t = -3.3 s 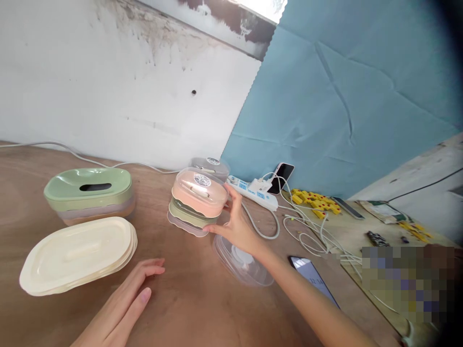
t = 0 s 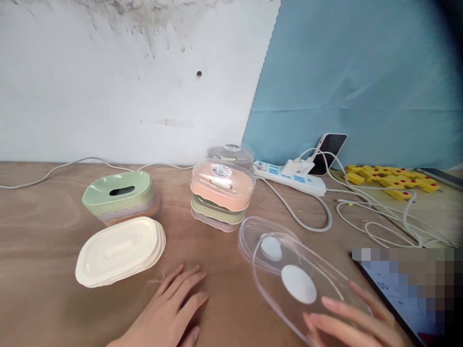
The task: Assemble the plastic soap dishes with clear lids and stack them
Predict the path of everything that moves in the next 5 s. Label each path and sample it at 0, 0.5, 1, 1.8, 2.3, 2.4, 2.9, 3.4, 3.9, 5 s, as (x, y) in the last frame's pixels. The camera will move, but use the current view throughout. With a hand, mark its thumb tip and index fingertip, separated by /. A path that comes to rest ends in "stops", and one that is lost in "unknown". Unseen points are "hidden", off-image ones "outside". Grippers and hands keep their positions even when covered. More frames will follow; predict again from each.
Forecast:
clear plastic lid with round sticker: (304, 287) (277, 291) (250, 296) (262, 295) (253, 294) (250, 293) (252, 295) (263, 305) (295, 298) (287, 305)
cream soap dish base: (118, 250) (118, 250) (117, 247) (162, 282) (200, 311) stops
green slotted soap tray: (118, 192) (118, 192) (118, 192) (118, 192) (118, 192) (118, 192) (122, 190) (122, 183) (205, 295) (213, 323)
left hand: (183, 320)/(206, 300) (183, 311)/(203, 282) (160, 263)/(163, 247) unknown

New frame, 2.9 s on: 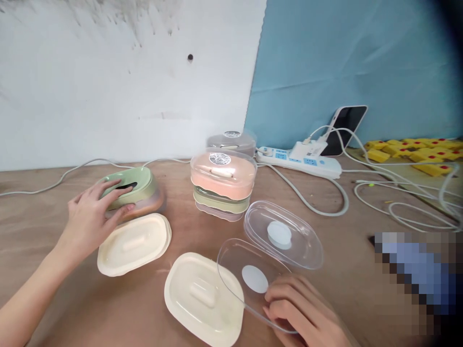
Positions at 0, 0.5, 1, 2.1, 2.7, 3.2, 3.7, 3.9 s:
clear plastic lid with round sticker: (258, 282) (268, 292) (301, 285) (292, 293) (290, 293) (289, 284) (264, 291) (251, 315)
cream soap dish base: (203, 298) (203, 298) (203, 298) (203, 298) (203, 298) (221, 308) (216, 319) (218, 314)
green slotted soap tray: (124, 187) (120, 180) (210, 283) (218, 309) (219, 311) (221, 315) (215, 324) (216, 319)
left hand: (128, 196)/(129, 192) (123, 203)/(125, 190) (188, 306)/(204, 308) (208, 335)/(222, 342) (209, 346)/outside outside/(223, 341) outside/(196, 257) outside/(196, 252)
right hand: (279, 308)/(277, 326) (295, 317)/(290, 331) (318, 316)/(327, 321) (313, 322)/(318, 328) (313, 324)/(315, 326) (317, 313)/(319, 311) (298, 302)/(281, 276) (285, 314)/(267, 287)

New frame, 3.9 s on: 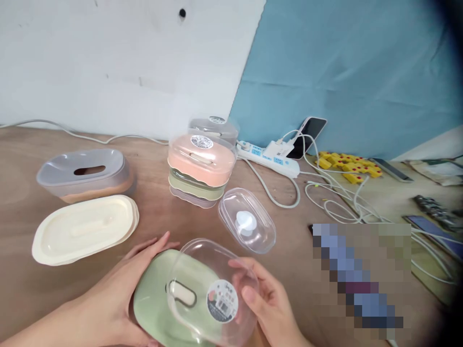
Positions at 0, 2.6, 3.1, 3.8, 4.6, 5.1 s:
clear plastic lid with round sticker: (213, 292) (187, 291) (185, 294) (189, 312) (187, 302) (185, 230)
cream soap dish base: (182, 294) (179, 295) (178, 299) (180, 303) (180, 292) (185, 244)
green slotted soap tray: (179, 299) (186, 293) (184, 297) (186, 314) (186, 304) (185, 235)
left hand: outside/(165, 236) (171, 263)/(182, 237) (173, 261)/(187, 240) outside/(176, 256) (161, 344)/(168, 246) unknown

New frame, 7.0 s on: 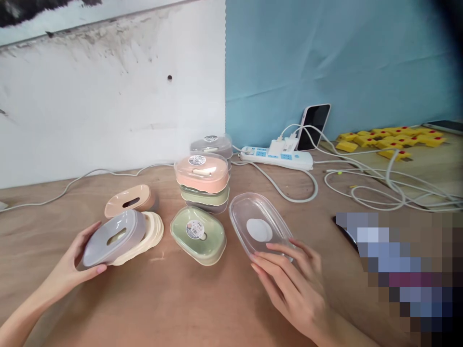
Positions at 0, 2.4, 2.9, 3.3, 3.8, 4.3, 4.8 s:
lavender slotted soap tray: (114, 238) (215, 324) (222, 318) (222, 318) (231, 328) (235, 326) (206, 300)
cream soap dish base: (135, 242) (218, 313) (221, 311) (221, 311) (216, 304) (211, 298) (207, 292)
clear plastic lid with round sticker: (261, 230) (233, 296) (194, 319) (208, 320) (228, 322) (233, 320) (202, 294)
clear plastic lid with round sticker: (261, 228) (240, 296) (213, 323) (261, 221) (261, 224) (257, 221) (257, 222)
left hand: (109, 249)/(104, 223) outside/(206, 270) unknown
right hand: (260, 261)/(253, 260) outside outside (274, 250)/(265, 253) (267, 245)/(262, 247) (263, 247)/(258, 234) (265, 265)/(256, 255)

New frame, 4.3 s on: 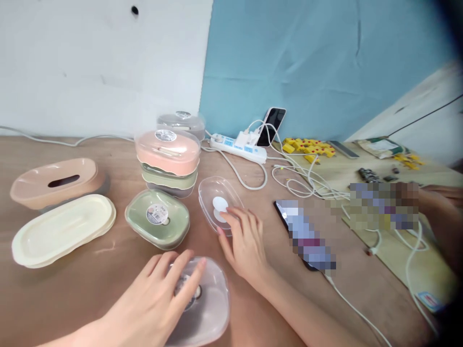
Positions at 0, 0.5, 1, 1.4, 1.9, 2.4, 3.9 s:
lavender slotted soap tray: (192, 301) (166, 285) (162, 212) stops
cream soap dish base: (171, 283) (167, 278) (163, 224) (160, 220) stops
clear plastic lid with round sticker: (191, 297) (163, 280) (161, 206) (160, 203) stops
cream soap dish base: (63, 229) (63, 229) (65, 228) (67, 226) (96, 269) (133, 325) (133, 325)
left hand: (176, 324)/(204, 265) (138, 302)/(178, 246) (142, 232)/(167, 187) (68, 241)/(72, 226) unknown
right hand: (223, 228)/(221, 217) (224, 244)/(219, 236) (221, 250)/(205, 246) (217, 248)/(206, 244) (218, 245)/(207, 240) (218, 247)/(209, 241) (221, 238)/(211, 233)

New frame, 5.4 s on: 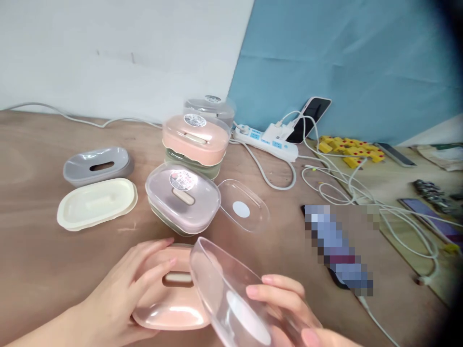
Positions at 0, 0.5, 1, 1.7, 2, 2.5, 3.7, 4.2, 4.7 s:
clear plastic lid with round sticker: hidden (253, 268) (251, 260) (248, 249) (244, 249) (204, 281) (182, 291) (183, 290) (186, 292)
pink slotted soap tray: (176, 287) (176, 286) (184, 287) (184, 284) (183, 283) (182, 285) (182, 294) (183, 292) (186, 288)
left hand: (157, 306)/(175, 260) (158, 308)/(175, 251) (160, 303)/(182, 251) (160, 301)/(185, 251) (165, 303)/(187, 253) (173, 314)/(160, 234) unknown

